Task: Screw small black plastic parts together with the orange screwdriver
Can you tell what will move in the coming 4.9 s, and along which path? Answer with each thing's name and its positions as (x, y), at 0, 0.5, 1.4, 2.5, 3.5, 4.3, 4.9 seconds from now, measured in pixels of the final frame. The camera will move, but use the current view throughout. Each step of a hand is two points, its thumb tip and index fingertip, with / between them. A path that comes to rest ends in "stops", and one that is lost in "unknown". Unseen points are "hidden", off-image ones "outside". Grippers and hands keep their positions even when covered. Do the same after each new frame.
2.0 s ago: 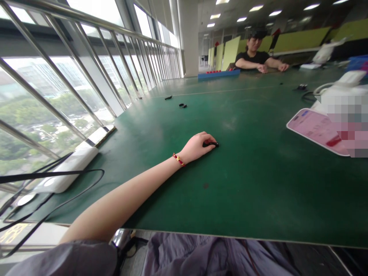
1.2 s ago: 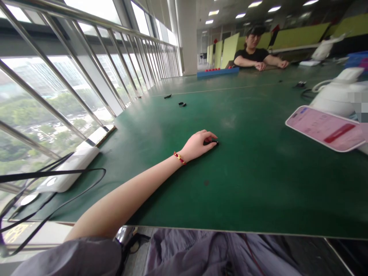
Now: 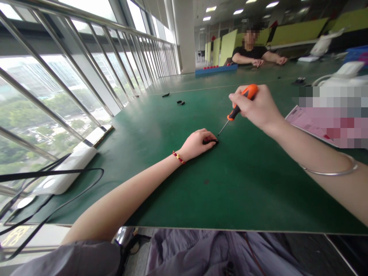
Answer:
orange and black screwdriver: (237, 110) (232, 114) (231, 114) (234, 115) (234, 115) (230, 117) (227, 117)
left hand: (215, 144)/(216, 143) (215, 144)/(216, 142) (215, 144)/(216, 143) (215, 144)/(216, 143) (211, 145)/(211, 144) (211, 145)/(210, 144) (207, 142)/(206, 142)
right hand: (228, 98)/(238, 108) (224, 104)/(231, 111) (224, 99)/(235, 103) (227, 100)/(231, 105) (227, 103)/(232, 107) (226, 111)/(224, 102) (224, 113)/(225, 109)

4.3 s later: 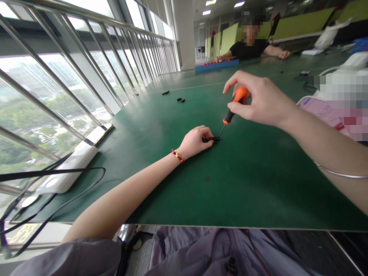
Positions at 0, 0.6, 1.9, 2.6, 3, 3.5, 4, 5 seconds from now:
orange and black screwdriver: (231, 113) (228, 113) (241, 123) (235, 130) (234, 127) (238, 130) (238, 128) (247, 129)
left hand: (212, 142)/(211, 142) (208, 140)/(206, 140) (206, 140)/(206, 139) (206, 140)/(206, 139) (206, 140)/(206, 139) (206, 140)/(206, 139) (208, 142)/(207, 142) (217, 148)/(210, 147)
right hand: (226, 107)/(225, 98) (224, 109)/(225, 104) (236, 119)/(241, 113) (228, 129)/(229, 125) (230, 127)/(232, 119) (231, 124)/(234, 119) (232, 126)/(233, 122) (236, 123)/(235, 129)

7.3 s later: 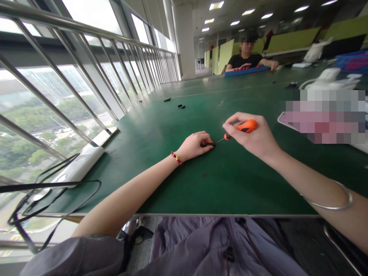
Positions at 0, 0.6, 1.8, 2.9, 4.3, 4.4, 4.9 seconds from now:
orange and black screwdriver: (236, 132) (236, 131) (237, 133) (238, 132) (221, 144) stops
right hand: (224, 127)/(227, 130) (223, 130)/(226, 122) (224, 128)/(228, 128) (226, 128)/(226, 132) (216, 150)/(215, 147) stops

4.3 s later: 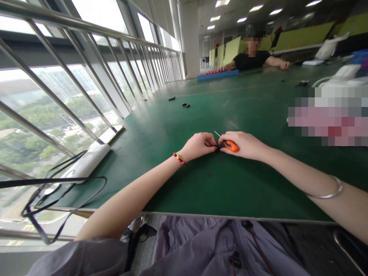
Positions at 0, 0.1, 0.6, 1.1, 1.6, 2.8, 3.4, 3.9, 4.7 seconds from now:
orange and black screwdriver: (227, 143) (227, 144) (227, 145) (227, 143) (228, 140) (233, 136) stops
small black plastic part: (215, 146) (215, 146) (216, 146) (214, 144) (216, 144) (208, 143) hidden hidden (124, 138)
left hand: (216, 149)/(215, 149) (217, 149)/(216, 149) (216, 148)/(216, 148) (213, 145)/(214, 145) (216, 144)/(216, 143) (208, 145)/(209, 147) (138, 134)/(134, 134) (131, 138)/(126, 137) (126, 138)/(122, 138)
right hand: (222, 150)/(221, 146) (222, 150)/(221, 147) (222, 150)/(220, 147) (220, 149)/(219, 145) (220, 146)/(219, 143) (226, 142)/(225, 140) (227, 145)/(224, 142) stops

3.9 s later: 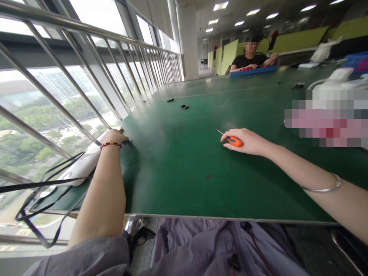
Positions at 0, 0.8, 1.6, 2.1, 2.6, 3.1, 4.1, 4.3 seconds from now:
small black plastic part: hidden (122, 139) (123, 139) (123, 139) (123, 139) (123, 140) (219, 143) (218, 143)
left hand: (130, 139)/(125, 138) (125, 139)/(120, 140) (126, 139)/(121, 139) (126, 139)/(121, 139) (126, 140)/(121, 138) (125, 140)/(122, 138) (220, 146)/(223, 145) (219, 146)/(221, 145)

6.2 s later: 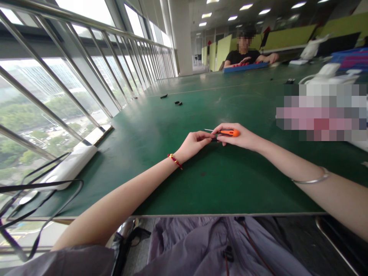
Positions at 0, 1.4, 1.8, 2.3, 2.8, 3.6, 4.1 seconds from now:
orange and black screwdriver: (224, 132) (242, 124) (238, 127) stops
small black plastic part: (214, 139) (206, 140) stops
right hand: (217, 140)/(213, 136) (231, 120)/(238, 129) (227, 123)/(234, 131) (227, 122)/(234, 131) (227, 122)/(235, 131) (227, 123)/(234, 131) (226, 123)/(230, 117)

